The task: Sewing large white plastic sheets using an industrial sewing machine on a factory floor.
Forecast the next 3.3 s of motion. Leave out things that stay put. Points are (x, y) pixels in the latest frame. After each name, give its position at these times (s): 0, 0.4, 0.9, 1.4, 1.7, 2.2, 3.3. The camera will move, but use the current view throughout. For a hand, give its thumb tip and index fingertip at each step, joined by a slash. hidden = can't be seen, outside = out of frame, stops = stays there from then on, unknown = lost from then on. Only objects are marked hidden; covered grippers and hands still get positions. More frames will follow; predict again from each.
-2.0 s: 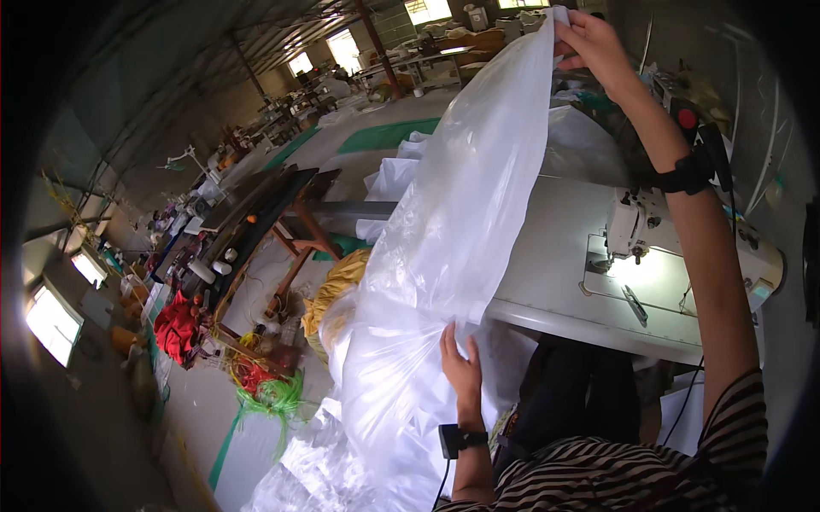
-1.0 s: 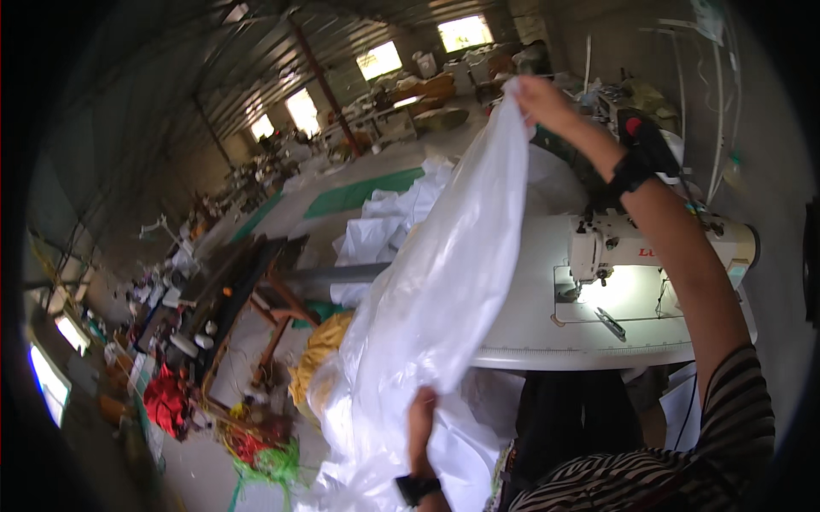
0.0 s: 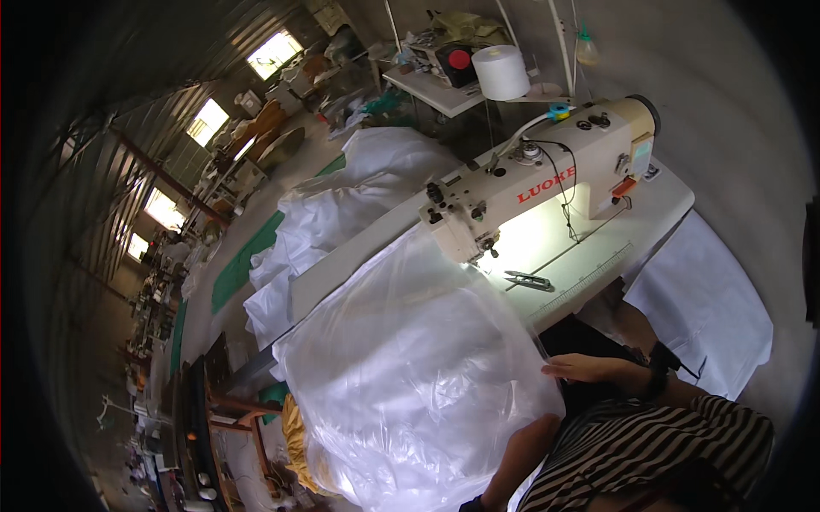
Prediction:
translucent plastic liner: (416, 371) (422, 375) (421, 381) (446, 354) (457, 372) (517, 335) (517, 335)
left hand: (555, 428)/(553, 424) (442, 367)/(423, 348) (420, 278)/(402, 262) (444, 258)/(435, 239) (424, 279)/(410, 267) (568, 329)/(574, 322) (664, 362)/(677, 340)
right hand: (543, 369)/(545, 375) (537, 381)/(535, 380) (518, 381)/(527, 383) (559, 372)/(560, 364) (539, 316)/(538, 284) (613, 312)/(614, 308) (610, 345)/(606, 339)

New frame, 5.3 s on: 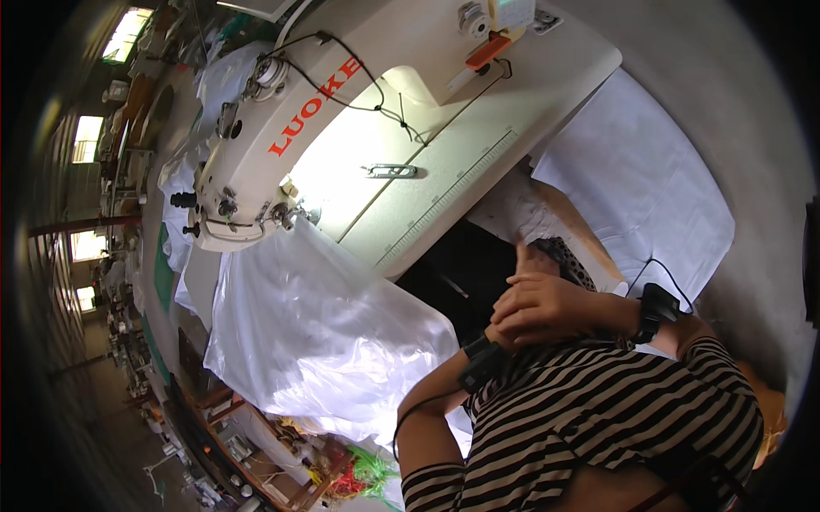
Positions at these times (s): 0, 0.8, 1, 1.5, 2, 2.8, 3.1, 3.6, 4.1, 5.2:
white woven plastic sheet: (641, 186) (641, 186) (641, 186) (641, 186) (641, 186) (657, 180) (660, 177) (655, 184) (670, 198) (644, 232)
left hand: (543, 271)/(538, 264) (550, 274)/(544, 278) (539, 276)/(542, 270) (588, 297)/(601, 288) (529, 261)/(536, 245) (518, 233)/(523, 225) (529, 213)/(525, 201) (532, 231)/(522, 213) (572, 202)/(563, 197) (485, 333)/(497, 323)
right hand: (519, 340)/(507, 328) (505, 359)/(498, 352) (500, 394)/(498, 383) (495, 372)/(502, 361) (511, 279)/(516, 275) (595, 157)/(593, 155) (579, 182)/(585, 159) (596, 167)/(595, 163) (639, 150)/(639, 151) (687, 202)/(716, 193)

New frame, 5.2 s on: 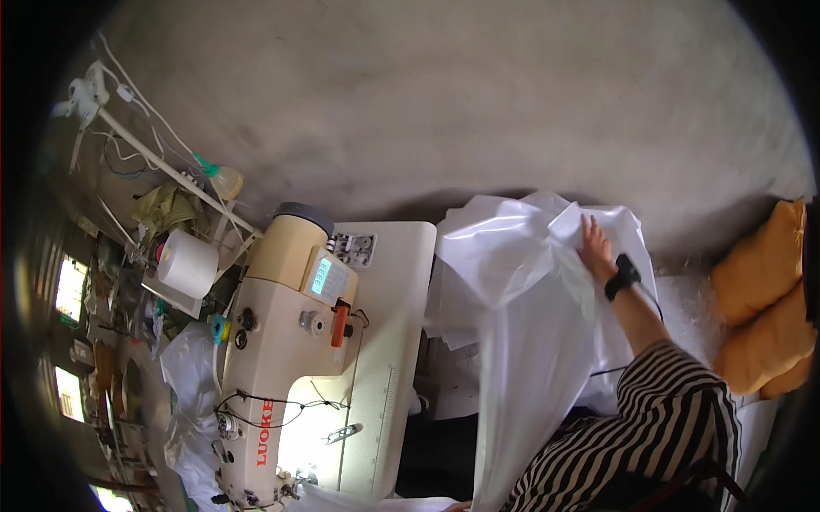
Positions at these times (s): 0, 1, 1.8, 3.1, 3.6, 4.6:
white woven plastic sheet: (532, 346) (511, 335) outside outside outside outside
white woven plastic sheet: (602, 262) hidden (529, 276) (520, 298) stops
left hand: (476, 493)/(482, 480) (482, 407)/(448, 384) unknown
right hand: (569, 251)/(582, 217) (621, 172)/(618, 162) (513, 258)/(499, 231) outside outside outside/(396, 509)

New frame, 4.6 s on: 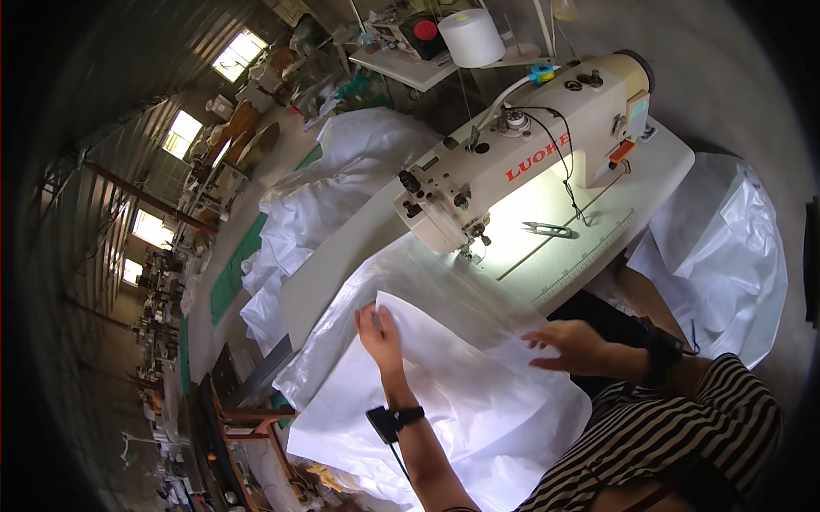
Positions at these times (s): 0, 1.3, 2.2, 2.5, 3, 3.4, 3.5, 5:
white woven plastic sheet: (442, 403) (448, 403) (457, 393) (455, 395) (453, 402) (448, 395) (447, 396) (446, 385)
left hand: (381, 310)/(378, 306) (458, 285)/(455, 283) (476, 276)/(473, 268) (481, 280)/(485, 270) (476, 283)/(479, 276) (477, 303)/(474, 285) (481, 306)/(475, 287) (488, 291)/(474, 270)
right hand: (533, 364)/(529, 340) (549, 363)/(551, 365) (545, 358)/(537, 330) (544, 368)/(527, 336) (529, 345)/(529, 335) (533, 351)/(513, 324) (533, 351)/(512, 324) (519, 324)/(502, 305)

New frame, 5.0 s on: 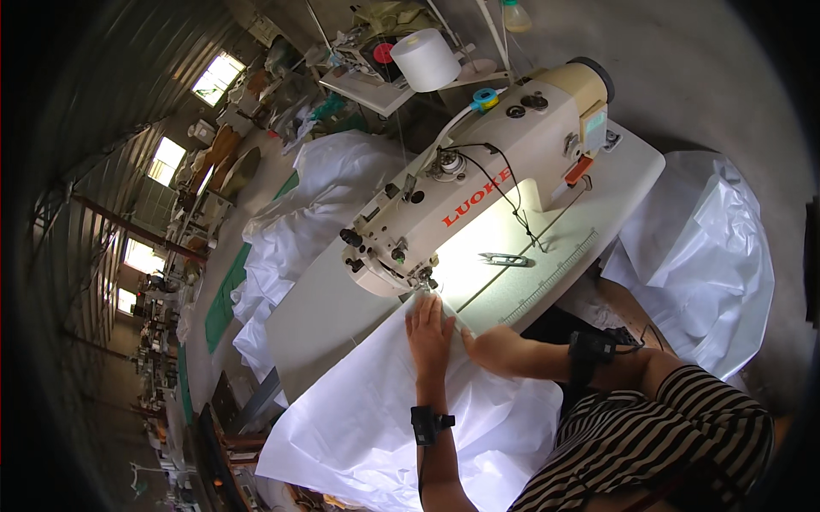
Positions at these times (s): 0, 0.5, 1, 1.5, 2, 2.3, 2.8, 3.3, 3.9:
white woven plastic sheet: (416, 410) (413, 412) (404, 411) (409, 407) (409, 409) (403, 410) (407, 409) (409, 411) (390, 424)
left hand: (452, 318)/(436, 299) (452, 318)/(441, 299) (451, 317)/(442, 298) (451, 318)/(443, 300) (452, 322)/(444, 305) (452, 323)/(445, 305) (450, 324)/(443, 305) (446, 321)/(442, 302) (436, 312)/(442, 305)
right hand: (482, 349)/(466, 331) (448, 294)/(447, 290) (450, 293)/(450, 288) (441, 263)/(446, 257) (440, 261)/(446, 259) (454, 289)/(449, 285) (451, 293)/(444, 287) (446, 294)/(443, 290) (466, 427)/(461, 419)

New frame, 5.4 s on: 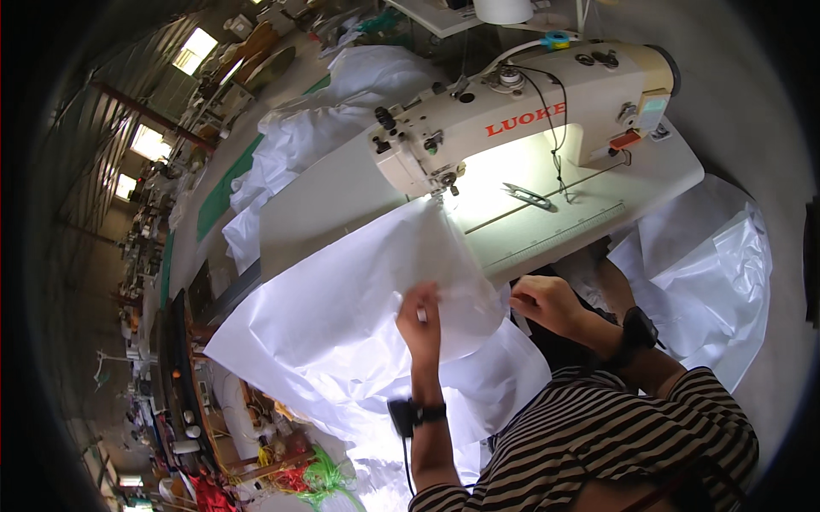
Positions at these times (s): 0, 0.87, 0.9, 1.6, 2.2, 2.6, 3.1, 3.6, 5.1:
translucent plastic liner: (378, 467) (405, 486) (404, 488) (419, 489) (412, 503) (399, 484) (417, 508) (409, 491) (385, 449)
white woven plastic sheet: (378, 326) (383, 331) (380, 334) (387, 335) (397, 350) (396, 339) (401, 362) (396, 357) (375, 304)
left hand: (437, 295)/(440, 288) (468, 441)/(468, 436) (455, 446)/(457, 441) (487, 446)/(489, 440) (476, 463)/(473, 454) (449, 460)/(446, 454) (503, 459)/(505, 454) (525, 455)/(529, 449) (479, 342)/(459, 310)
right hand: (511, 311)/(514, 301) (502, 351)/(496, 321) (500, 353)/(495, 322) (524, 417)/(522, 410) (491, 483)/(476, 475) (501, 371)/(514, 371) (531, 489)/(532, 482) (497, 355)/(468, 362) (490, 310)/(489, 291)

